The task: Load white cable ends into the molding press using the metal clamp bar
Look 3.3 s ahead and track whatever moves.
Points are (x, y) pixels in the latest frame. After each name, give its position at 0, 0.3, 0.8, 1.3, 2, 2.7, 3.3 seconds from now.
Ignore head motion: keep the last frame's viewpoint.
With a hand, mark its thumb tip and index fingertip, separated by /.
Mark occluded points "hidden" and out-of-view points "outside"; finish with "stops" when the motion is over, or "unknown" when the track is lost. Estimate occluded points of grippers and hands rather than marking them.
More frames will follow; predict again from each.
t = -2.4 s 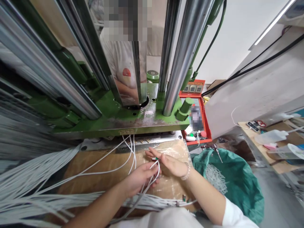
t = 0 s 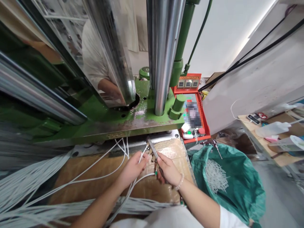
bunch of white cables with green connectors: (139, 166) (141, 163) (142, 163) (144, 164) (136, 171) (136, 176) (137, 173)
left hand: (150, 156)/(146, 162) (148, 159)/(147, 158) (155, 160)/(152, 166) (157, 163)/(154, 169) (148, 153)/(146, 155) (150, 156)/(147, 161) (150, 154)/(149, 158)

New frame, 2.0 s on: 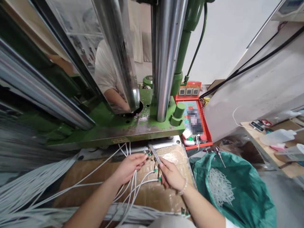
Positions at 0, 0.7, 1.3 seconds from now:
left hand: (150, 158)/(148, 160) (152, 161)/(149, 166) (151, 159)/(151, 164)

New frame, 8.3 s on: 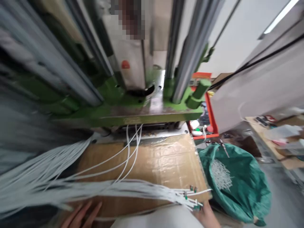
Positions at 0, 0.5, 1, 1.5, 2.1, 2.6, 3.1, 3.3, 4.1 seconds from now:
metal clamp bar with prongs: hidden (151, 136) (151, 136) (151, 136) (151, 136) (151, 136) (151, 139) (167, 147) (168, 145)
bunch of white cables with green connectors: hidden hidden (159, 202) (155, 175) (147, 159) (159, 173) (148, 162) (147, 160) (145, 160)

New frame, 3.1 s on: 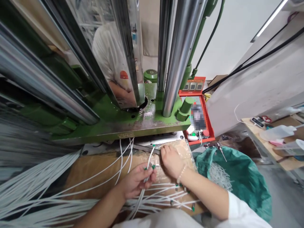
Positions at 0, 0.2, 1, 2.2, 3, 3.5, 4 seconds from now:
metal clamp bar with prongs: (148, 149) (163, 157) (164, 155) (157, 155) stops
bunch of white cables with green connectors: (146, 171) (145, 169) (143, 169) (137, 176) (139, 176) (140, 172) (141, 177)
left hand: (152, 170)/(152, 172) (155, 163)/(155, 164) (154, 157)/(154, 163) (143, 154)/(144, 157) (155, 162)/(150, 167) (146, 141)/(147, 142) (148, 157)/(149, 160)
right hand: (164, 157)/(160, 153) (167, 169)/(160, 161) (164, 156)/(158, 152) (162, 162)/(155, 155) (161, 164)/(155, 156) (161, 162)/(154, 156) (162, 162)/(155, 157)

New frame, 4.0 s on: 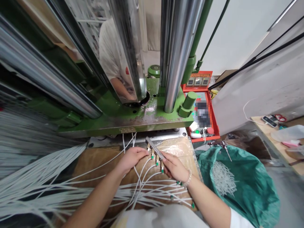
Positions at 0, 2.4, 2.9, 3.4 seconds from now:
metal clamp bar with prongs: hidden hidden (148, 131) (146, 146)
metal clamp bar with prongs: (158, 152) (162, 170) stops
bunch of white cables with green connectors: (129, 141) (131, 152) (133, 188) hidden
left hand: (150, 152)/(150, 155) (138, 156)/(140, 155) (130, 178)/(131, 176) (125, 154)/(123, 148)

